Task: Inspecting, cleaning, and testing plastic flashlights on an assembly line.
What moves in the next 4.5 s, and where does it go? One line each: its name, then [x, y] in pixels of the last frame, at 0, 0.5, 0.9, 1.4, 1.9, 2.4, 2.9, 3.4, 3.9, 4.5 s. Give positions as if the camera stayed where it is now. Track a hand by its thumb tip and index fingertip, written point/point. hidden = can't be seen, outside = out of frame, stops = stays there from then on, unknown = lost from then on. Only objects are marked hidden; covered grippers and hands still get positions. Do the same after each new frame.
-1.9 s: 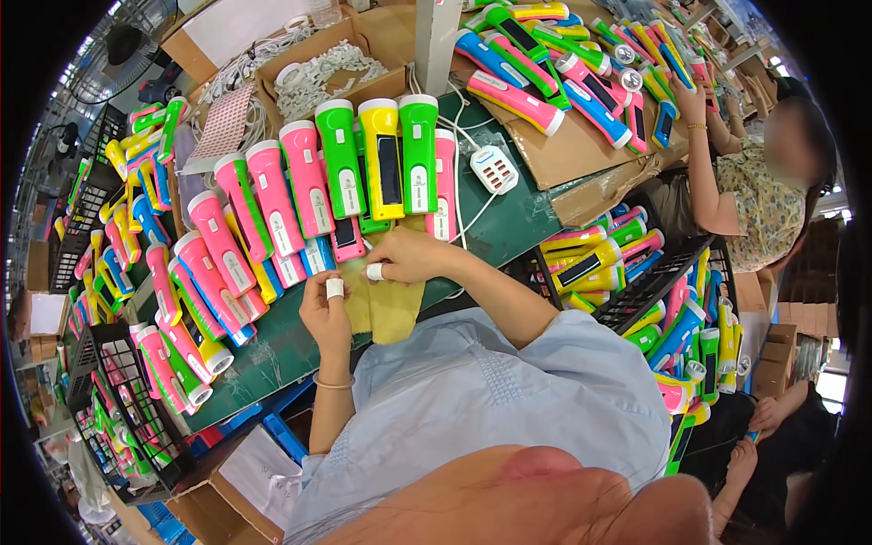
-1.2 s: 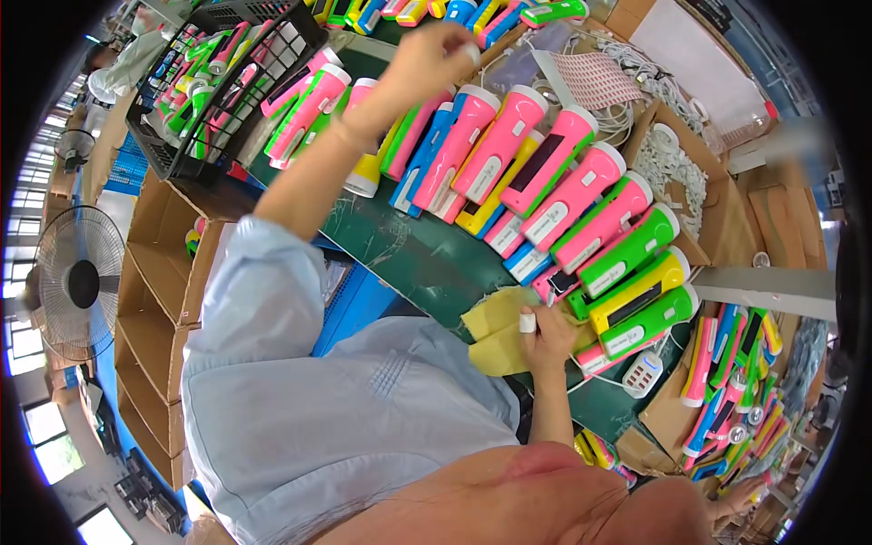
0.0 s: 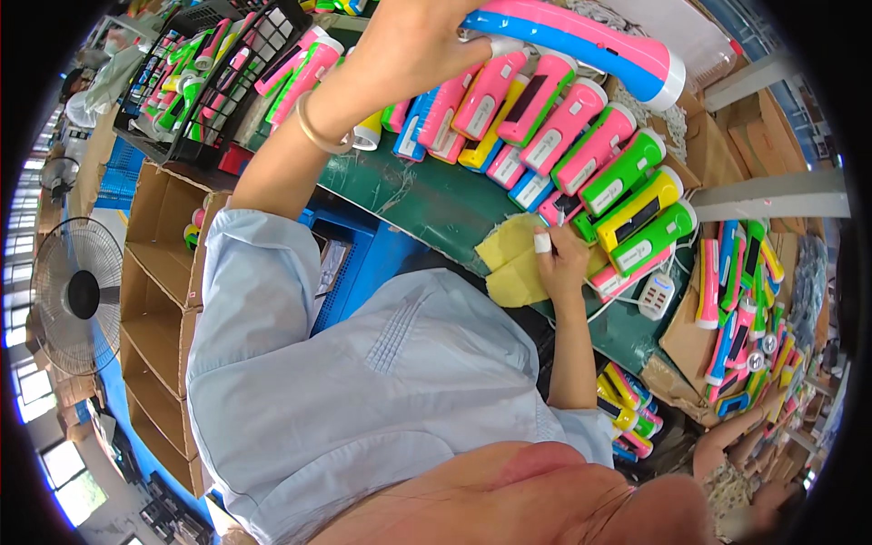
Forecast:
pink and blue flashlight: [572, 38] [598, 186] [590, 223] [524, 227] [539, 216] [550, 163] [562, 180] [557, 179] [548, 172] [536, 215]
white charging cable: [610, 294] [592, 326] [592, 326] [592, 326] [622, 306] [586, 313] [579, 319] [633, 285] [613, 284] [584, 234]
left hand: [512, 39]/outside [529, 159]/[586, 147] [558, 218]/[569, 202] [553, 217]/[561, 220] [558, 175]/[570, 199] [565, 129]/[572, 135] [583, 148]/[587, 154] [527, 113]/[585, 145] [532, 137]/[571, 152] [560, 213]/[560, 189]
right hand: [537, 232]/[544, 238] [649, 225]/[682, 200] [652, 240]/[655, 212] [571, 222]/[578, 208] [556, 252]/[551, 227] [596, 227]/[597, 213] [561, 273]/[563, 256] [510, 253]/[561, 213] [523, 214]/[551, 213] [580, 238]/[563, 245]

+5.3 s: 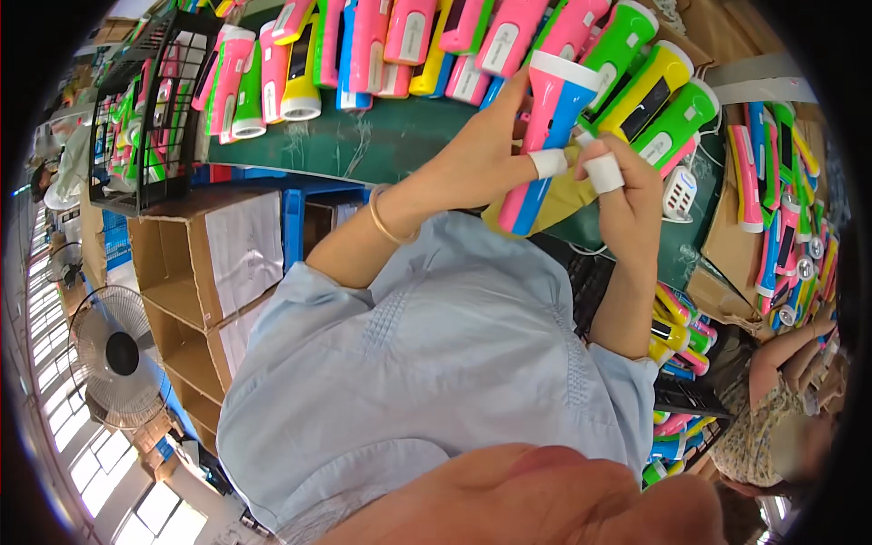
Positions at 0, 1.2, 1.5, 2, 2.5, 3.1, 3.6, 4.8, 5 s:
pink and blue flashlight: [545, 143] [539, 99] [508, 97] [548, 163] [543, 184] [544, 179] stops
white charging cable: [586, 140] [646, 215] [598, 185] stops
left hand: [559, 160]/[548, 81] [560, 138]/[514, 69] [543, 140]/[519, 77] [564, 195]/[564, 133] [545, 229]/[572, 159] [543, 214]/[563, 194] [557, 206]/[555, 147] [554, 215]/[561, 153] [537, 208]/[564, 189]
right hand: [585, 149]/[579, 158] [547, 138]/[563, 146] [622, 168]/[627, 126] [496, 163]/[541, 107] [519, 218]/[548, 141] [536, 212]/[570, 139] [538, 217]/[560, 143] [542, 207]/[563, 136] [539, 208]/[562, 141]

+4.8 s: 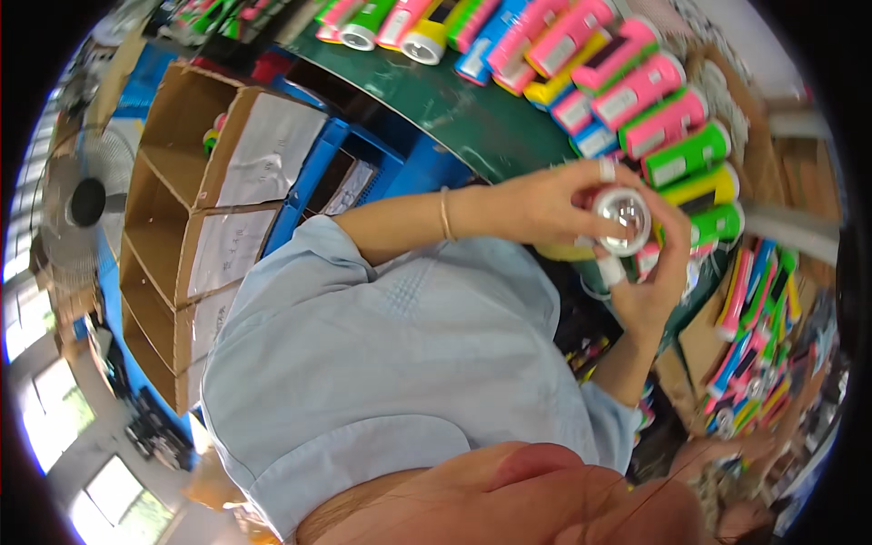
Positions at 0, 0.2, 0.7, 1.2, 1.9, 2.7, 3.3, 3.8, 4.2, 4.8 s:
pink and blue flashlight: [619, 222] [633, 220] [643, 222] [609, 227] [631, 209] [632, 200] [645, 183] [644, 176] [621, 158] [631, 175]
white charging cable: [643, 248] [643, 248] [643, 248] [643, 248] [643, 248] [643, 248] [634, 243] [656, 263] [658, 271] [654, 271]
left hand: [602, 253]/[633, 210] [585, 242]/[621, 237] [585, 239]/[619, 235] [588, 248]/[638, 241] [610, 245]/[627, 209] [585, 216]/[596, 180] [636, 132]/[641, 169] [627, 113]/[643, 140] [580, 57]/[631, 128] [610, 63]/[656, 123]
right hand: [599, 242]/[648, 199] [596, 242]/[647, 202] [593, 238]/[647, 200] [609, 246]/[656, 206] [675, 193]/[673, 159] [660, 173]/[632, 174] [570, 212]/[581, 206] [612, 196]/[604, 183] [601, 175]/[602, 165] [638, 183]/[589, 180]

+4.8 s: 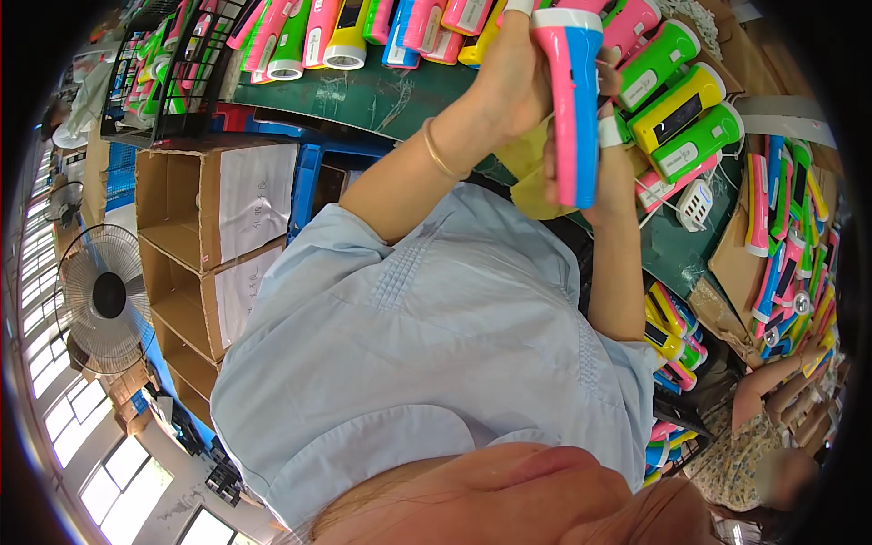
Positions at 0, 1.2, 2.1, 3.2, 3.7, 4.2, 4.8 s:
pink and blue flashlight: [572, 106] [588, 101] outside stops
blue and yellow flashlight: hidden hidden hidden hidden [748, 330] [561, 109] [556, 61]
white charging cable: [654, 202] [655, 191] [632, 176] [637, 165] [626, 237] [672, 221] [625, 231]
left hand: outside/[600, 36] [576, 27]/[581, 37] outside unknown
right hand: [608, 108]/[557, 122] [585, 104]/[559, 94] [552, 150]/[554, 145] [608, 167]/[595, 131] [732, 165]/[722, 129] [577, 156]/[569, 146] [650, 131]/[638, 113]

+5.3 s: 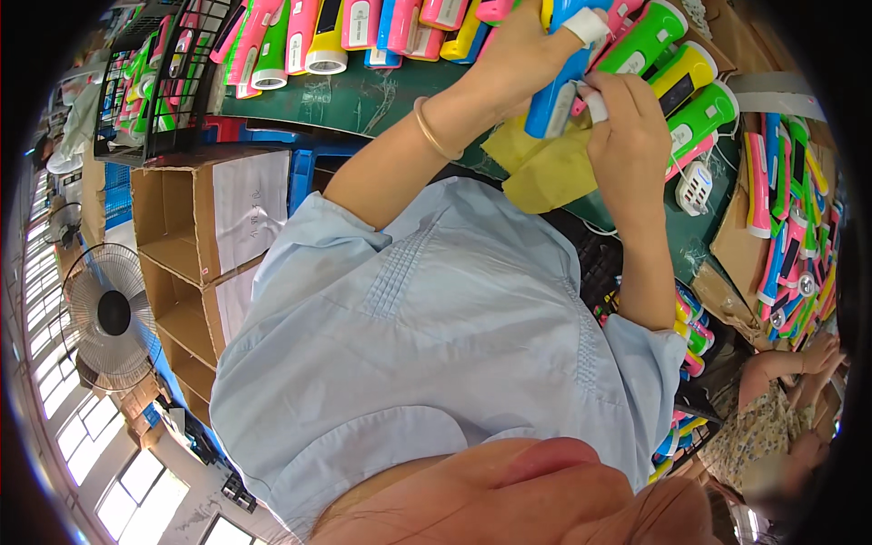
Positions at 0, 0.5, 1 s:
blue and yellow flashlight: [563, 65] [538, 64] [531, 67]
white charging cable: [674, 163] [630, 170] [611, 225]
left hand: [591, 21]/[581, 27] outside/[564, 12] [555, 35]/[562, 35]
right hand: [598, 101]/[592, 87] [535, 206]/[528, 185] [599, 115]/[583, 109]

